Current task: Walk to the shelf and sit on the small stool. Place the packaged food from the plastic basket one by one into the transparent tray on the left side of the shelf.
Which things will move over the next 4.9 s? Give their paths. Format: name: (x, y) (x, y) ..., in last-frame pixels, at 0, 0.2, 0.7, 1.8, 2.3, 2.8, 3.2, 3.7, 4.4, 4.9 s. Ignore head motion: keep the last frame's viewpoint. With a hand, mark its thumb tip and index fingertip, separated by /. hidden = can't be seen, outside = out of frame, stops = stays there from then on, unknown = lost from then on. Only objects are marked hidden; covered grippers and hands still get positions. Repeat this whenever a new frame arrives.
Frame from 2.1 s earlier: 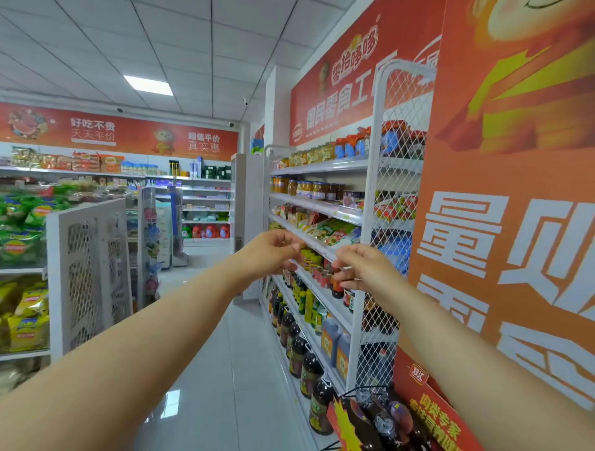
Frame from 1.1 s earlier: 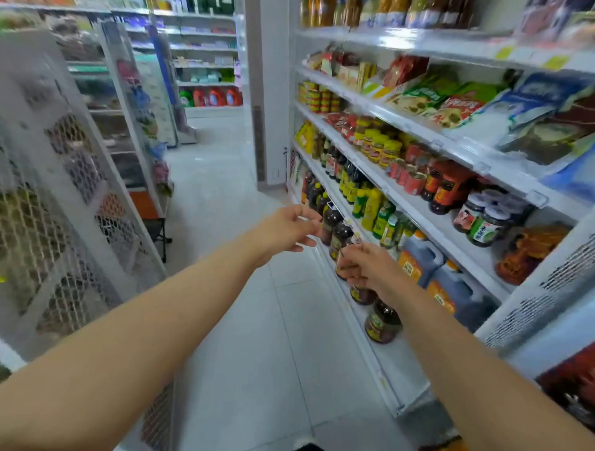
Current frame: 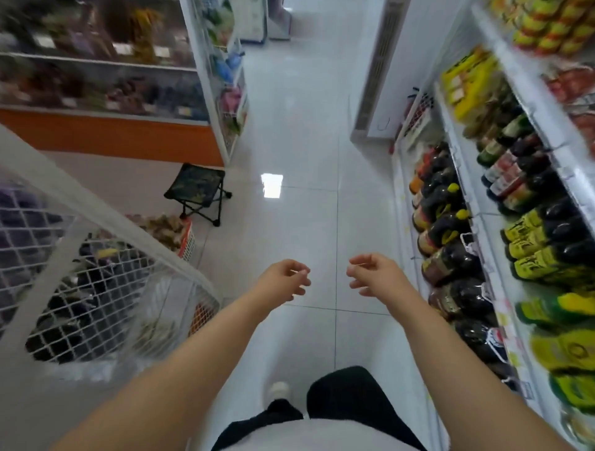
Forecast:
small wrapped biscuit pack: hidden hidden hidden hidden hidden hidden hidden hidden (158, 258) (150, 235)
left hand: (304, 270)/(309, 272) (318, 228)/(322, 231) (289, 162)/(294, 161) (145, 105)/(148, 106) (106, 136)/(109, 137) (102, 169)/(103, 168) (113, 188)/(110, 182) (128, 217)/(129, 218) (159, 245)/(155, 255) (154, 229)/(140, 238)
right hand: (348, 267)/(350, 263) (351, 224)/(353, 221) (317, 147)/(318, 145) (146, 85)/(147, 86) (106, 122)/(107, 121) (93, 159)/(94, 159) (102, 186)/(102, 185) (110, 221)/(108, 222) (142, 255)/(143, 257) (142, 226)/(139, 232)

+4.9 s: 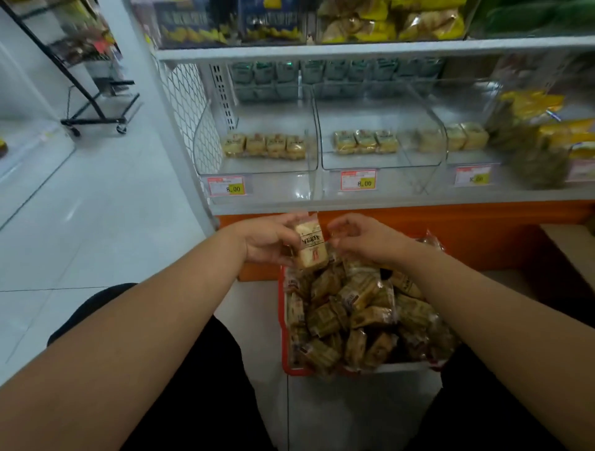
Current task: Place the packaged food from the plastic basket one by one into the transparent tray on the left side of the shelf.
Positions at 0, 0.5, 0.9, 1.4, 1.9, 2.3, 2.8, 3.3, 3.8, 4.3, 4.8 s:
small wrapped biscuit pack: (310, 242) (313, 212) (318, 177) (295, 129) (293, 164) (298, 164) (301, 156) stops
small wrapped biscuit pack: hidden hidden hidden hidden hidden hidden hidden hidden hidden (370, 232) (356, 171)
left hand: (303, 248)/(319, 220) (311, 202)/(305, 198) (317, 174)/(314, 173) (284, 131)/(280, 128) (295, 166)/(286, 159) (299, 177)/(295, 164) (306, 167)/(302, 162) (301, 167)/(300, 159) (292, 138)/(295, 133) (342, 212)/(346, 200) (364, 196)/(353, 144)
right hand: (330, 243)/(327, 228) (315, 213)/(313, 198) (324, 169)/(330, 154) (348, 157)/(345, 148) (341, 171)/(340, 171) (344, 174)/(342, 172) (344, 166)/(342, 172) (342, 168)/(339, 167) (353, 192)/(349, 186) (363, 235)/(371, 230) (366, 165)/(347, 171)

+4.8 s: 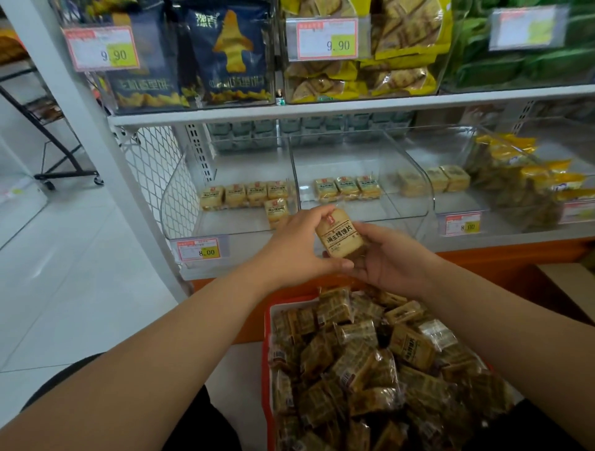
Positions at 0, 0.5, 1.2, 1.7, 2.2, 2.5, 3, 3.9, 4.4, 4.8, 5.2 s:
small wrapped biscuit pack: (339, 233) (286, 192) (251, 216) (258, 213) stops
small wrapped biscuit pack: (353, 364) (353, 364) (353, 364) (353, 364) (353, 364) (351, 361) (340, 292) (264, 191) (230, 219) stops
left hand: (351, 261)/(334, 202) (293, 218)/(290, 171) (251, 228)/(254, 199) (261, 225)/(263, 194) (320, 261)/(327, 255) (326, 337)/(339, 320) (336, 317)/(337, 273) (269, 217)/(256, 170) (232, 232)/(224, 213) (233, 230)/(233, 219) (233, 216)/(232, 202)
right hand: (351, 224)/(330, 231) (315, 196)/(313, 195) (321, 209)/(324, 201) (324, 212)/(325, 200) (343, 312)/(338, 298) (367, 371)/(338, 337) (339, 270)/(340, 271) (278, 209)/(286, 202) (298, 210)/(299, 197) (310, 210)/(312, 199) (320, 214)/(318, 204)

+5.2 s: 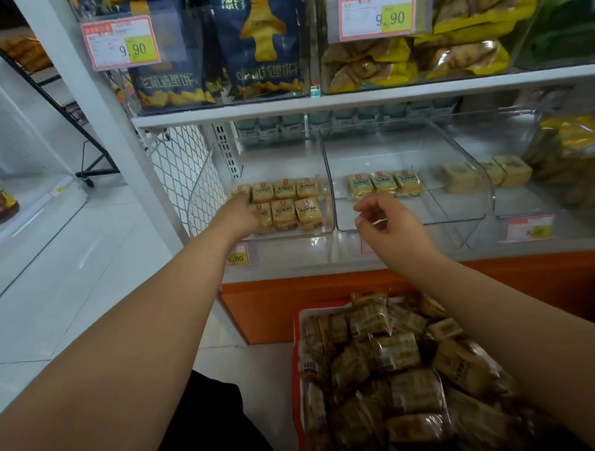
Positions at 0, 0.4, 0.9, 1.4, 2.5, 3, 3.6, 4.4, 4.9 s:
small wrapped biscuit pack: (412, 391) (412, 391) (411, 387) (374, 281) (302, 203) (237, 215) stops
left hand: (259, 216)/(258, 200) (342, 271)/(348, 264) (369, 329)/(371, 312) (362, 263)/(354, 270) (310, 228)/(299, 186) (241, 227)/(231, 193) (243, 226)/(244, 208) (283, 221)/(285, 202) (272, 221)/(285, 207)
right hand: (356, 216)/(354, 205) (388, 368)/(382, 355) (423, 398)/(413, 367) (388, 278)/(379, 262) (308, 232)/(314, 203) (348, 191)/(352, 180) (346, 198)/(348, 190) (299, 192)/(291, 178) (309, 223)/(298, 191)

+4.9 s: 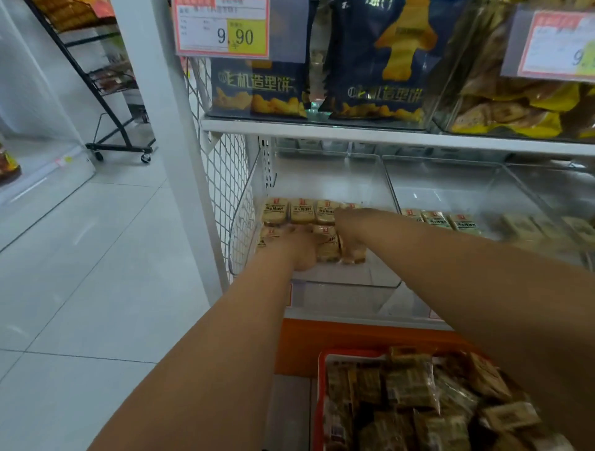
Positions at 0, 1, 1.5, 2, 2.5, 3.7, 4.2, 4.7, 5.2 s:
small wrapped biscuit pack: (409, 386) (409, 386) (424, 412) (441, 387) (476, 327) (359, 281) (366, 286) stops
small wrapped biscuit pack: outside outside outside outside outside outside outside outside (471, 412)
left hand: (312, 249)/(327, 235) (374, 266)/(379, 263) (441, 447)/(426, 393) (452, 401)/(466, 380) (527, 335)/(499, 277) (362, 277)/(366, 267) (411, 267)/(416, 268) outside outside/(463, 370)
right hand: (354, 260)/(343, 219) (432, 346)/(429, 334) (477, 439)/(468, 404) (497, 368)/(492, 375) (523, 356)/(503, 323) (464, 288)/(472, 286) (450, 370)/(447, 358) outside (488, 409)/(467, 404)

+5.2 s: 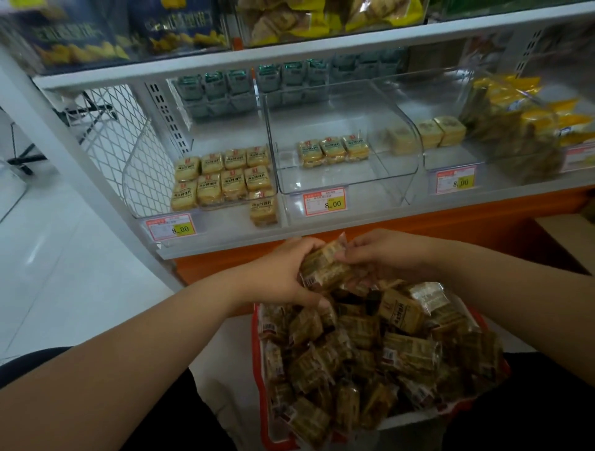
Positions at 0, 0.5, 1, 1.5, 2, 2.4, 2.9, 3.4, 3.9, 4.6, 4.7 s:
small wrapped biscuit pack: (324, 265) (305, 225) (222, 151) (230, 212) (236, 211) (234, 216) stops
small wrapped biscuit pack: (348, 405) (348, 405) (348, 405) (348, 405) (348, 405) (348, 405) (348, 402) (343, 358) (320, 266) (248, 173) (205, 170)
left hand: (329, 300)/(329, 244) (292, 211)/(305, 218) (210, 139)/(213, 135) (229, 201)/(222, 198) (231, 198)/(226, 203) (240, 194)/(236, 188) (346, 437)/(354, 359) (336, 377)/(348, 332) (320, 290)/(310, 245) (238, 173)/(241, 154) (199, 171)/(192, 159)
right hand: (334, 259)/(334, 267) (323, 208)/(313, 198) (308, 163)/(310, 166) (324, 170)/(324, 177) (314, 186)/(316, 190) (314, 228)/(316, 231) (330, 321)/(332, 321) (342, 311)/(338, 305) (325, 269)/(322, 254) (296, 174)/(300, 163) (312, 166)/(316, 157)

